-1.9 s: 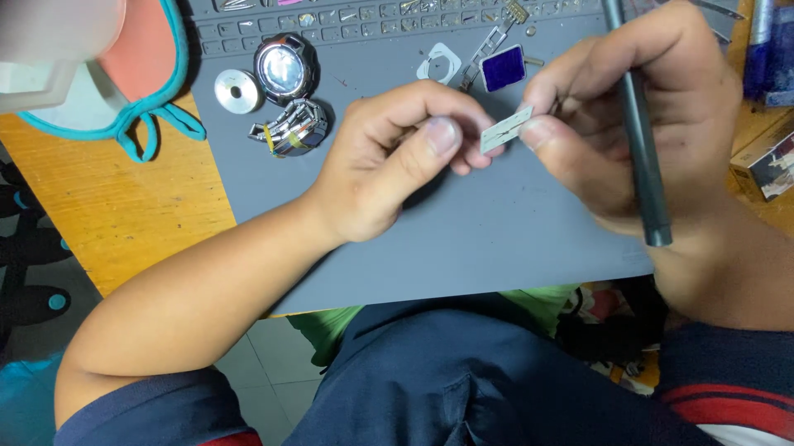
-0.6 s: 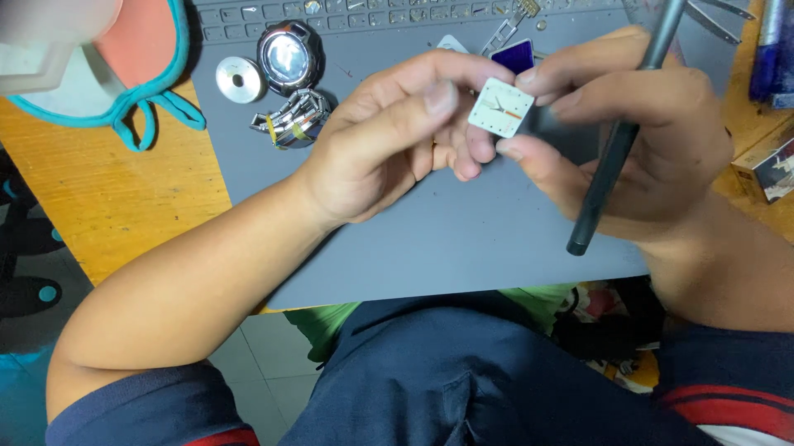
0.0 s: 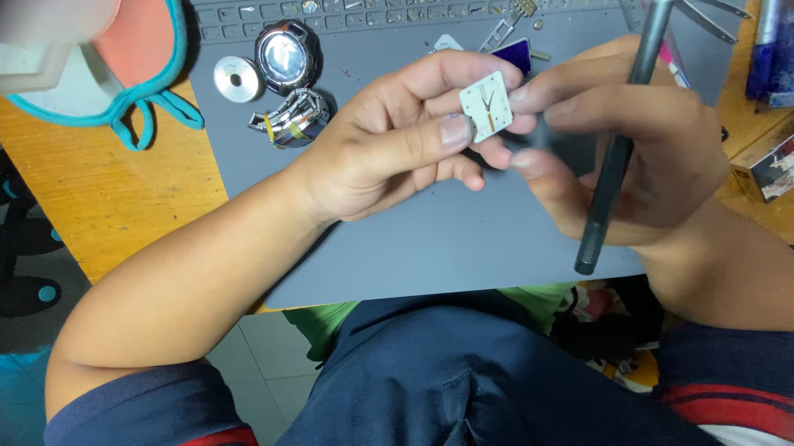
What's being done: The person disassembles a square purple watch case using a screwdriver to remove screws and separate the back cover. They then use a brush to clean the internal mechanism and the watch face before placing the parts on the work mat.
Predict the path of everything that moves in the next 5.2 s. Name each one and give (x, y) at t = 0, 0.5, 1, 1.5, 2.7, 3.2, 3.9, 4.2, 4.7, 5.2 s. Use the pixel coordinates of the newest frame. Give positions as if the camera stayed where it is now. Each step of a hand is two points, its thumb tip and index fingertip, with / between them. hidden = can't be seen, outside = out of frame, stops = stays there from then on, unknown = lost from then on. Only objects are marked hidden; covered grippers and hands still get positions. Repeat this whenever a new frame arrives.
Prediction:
black pen-shaped screwdriver: (627, 124) (679, 174) (651, 194) (639, 204) (644, 189) stops
left hand: (463, 135)/(510, 78) (458, 139)/(518, 97) (460, 137)/(517, 89) stops
right hand: (533, 161)/(569, 114) (643, 174)/(618, 122) (588, 191)/(588, 144) (576, 204)/(571, 152) (597, 191)/(592, 141) (592, 194)/(588, 145) (585, 191)/(584, 142) (586, 194)/(583, 146) (592, 191)/(587, 148) (595, 195)/(588, 145)

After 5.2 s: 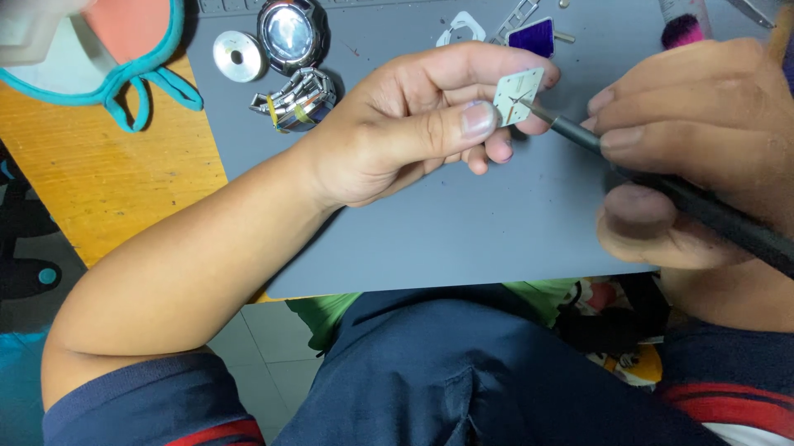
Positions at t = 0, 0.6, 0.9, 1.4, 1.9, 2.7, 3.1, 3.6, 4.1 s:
black pen-shaped screwdriver: (674, 190) (666, 191) (666, 189) (673, 183) (660, 198) (667, 184) (659, 196) (667, 181) (672, 182)
right hand: (622, 195)/(615, 140) (615, 200)/(608, 146) (615, 197)/(606, 142) (615, 184)/(614, 134) (598, 197)/(603, 147) (608, 185)/(614, 134) (603, 201)/(599, 151) (614, 185)/(613, 131) (619, 184)/(614, 136)

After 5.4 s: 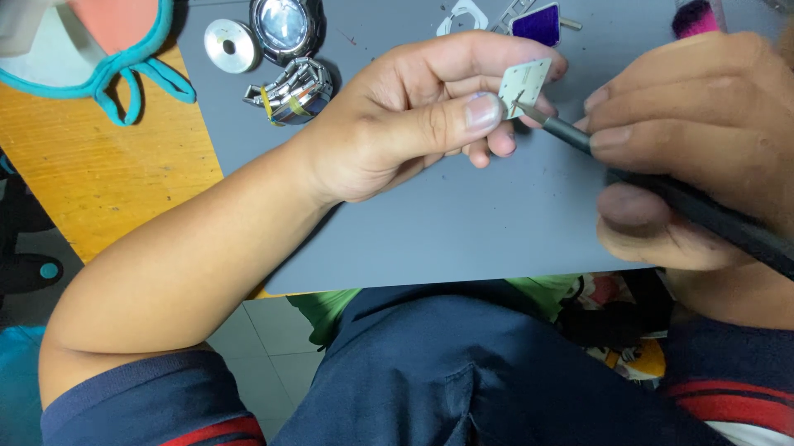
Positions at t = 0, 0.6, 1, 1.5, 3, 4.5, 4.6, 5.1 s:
black pen-shaped screwdriver: (670, 191) (671, 186) (686, 178) (667, 194) (685, 177) (669, 189) (674, 185) (686, 179)
right hand: (606, 198)/(606, 142) (619, 191)/(612, 131) (628, 181)/(622, 128) (608, 203)/(605, 146) (633, 166)/(623, 130) (609, 202)/(610, 141) (619, 187)/(613, 141) (630, 170)/(626, 133)

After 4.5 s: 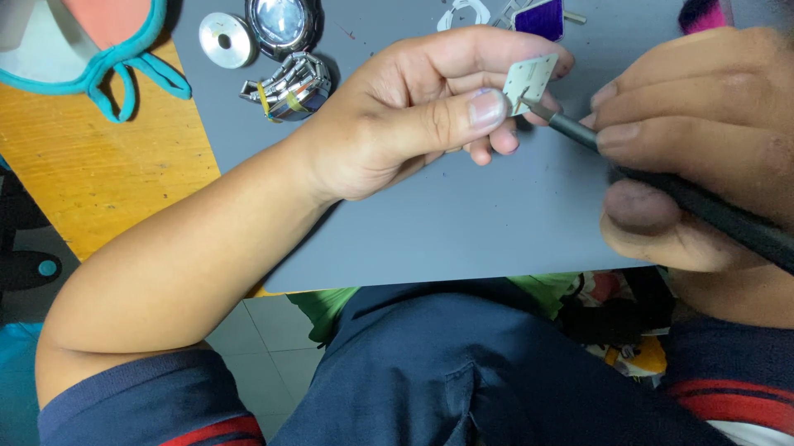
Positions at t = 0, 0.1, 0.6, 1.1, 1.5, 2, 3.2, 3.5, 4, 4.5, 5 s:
black pen-shaped screwdriver: (675, 186) (680, 182) (692, 175) (681, 184) (676, 194) (692, 179) (691, 183) (683, 187) (686, 188) stops
right hand: (614, 199)/(614, 137) (624, 183)/(618, 137) (635, 167)/(631, 128) (625, 177)/(626, 132) (615, 183)/(619, 141) (630, 173)/(629, 135) (635, 161)/(626, 132) (623, 169)/(625, 136) (637, 158)/(627, 137) (622, 173)/(624, 136) (624, 166)/(626, 139)

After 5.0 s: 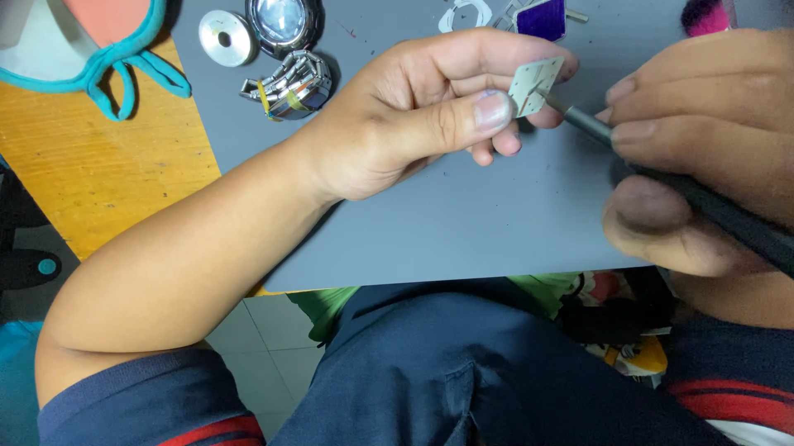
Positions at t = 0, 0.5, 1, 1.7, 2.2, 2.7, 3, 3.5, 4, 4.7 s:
right hand: (624, 167)/(627, 140) (622, 178)/(625, 141) (631, 164)/(628, 140) (622, 174)/(626, 141) (615, 174)/(624, 144) (670, 147)/(652, 133) (635, 185)/(639, 131) (637, 185)/(636, 122) (615, 204)/(618, 140) (607, 197)/(616, 133)

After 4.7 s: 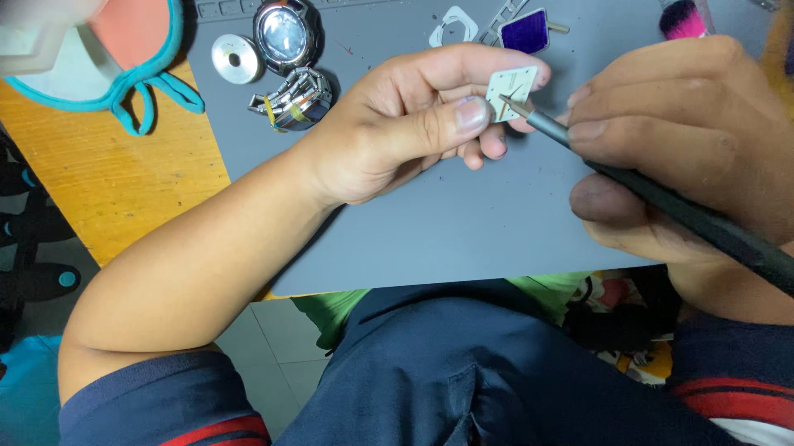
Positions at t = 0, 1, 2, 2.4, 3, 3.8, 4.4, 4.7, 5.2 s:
square white watch dial with movement: (510, 94) (510, 97) (493, 81) (495, 75) (473, 88) (475, 74) (468, 105) (479, 93) (472, 78)
black pen-shaped screwdriver: (651, 193) (660, 177) (617, 114) (566, 143) stops
pink-bristled brush with black handle: (684, 22) (684, 22) hidden hidden outside (753, 44) (645, 84) (590, 106) (682, 49)
left hand: (479, 118)/(533, 74) (479, 117)/(533, 74) (464, 109)/(526, 54) (473, 122)/(529, 38) (456, 137)/(512, 35) (439, 92)/(500, 28) (438, 92)/(506, 72) (440, 88)/(510, 77) (439, 77)/(499, 56)
right hand: (582, 191)/(585, 132) (598, 178)/(596, 122) (584, 48)/(592, 23) (731, 36)/outside outside outside/(765, 14) (659, 123)/(658, 51) (602, 130)/(599, 82) (656, 79)/(676, 29)

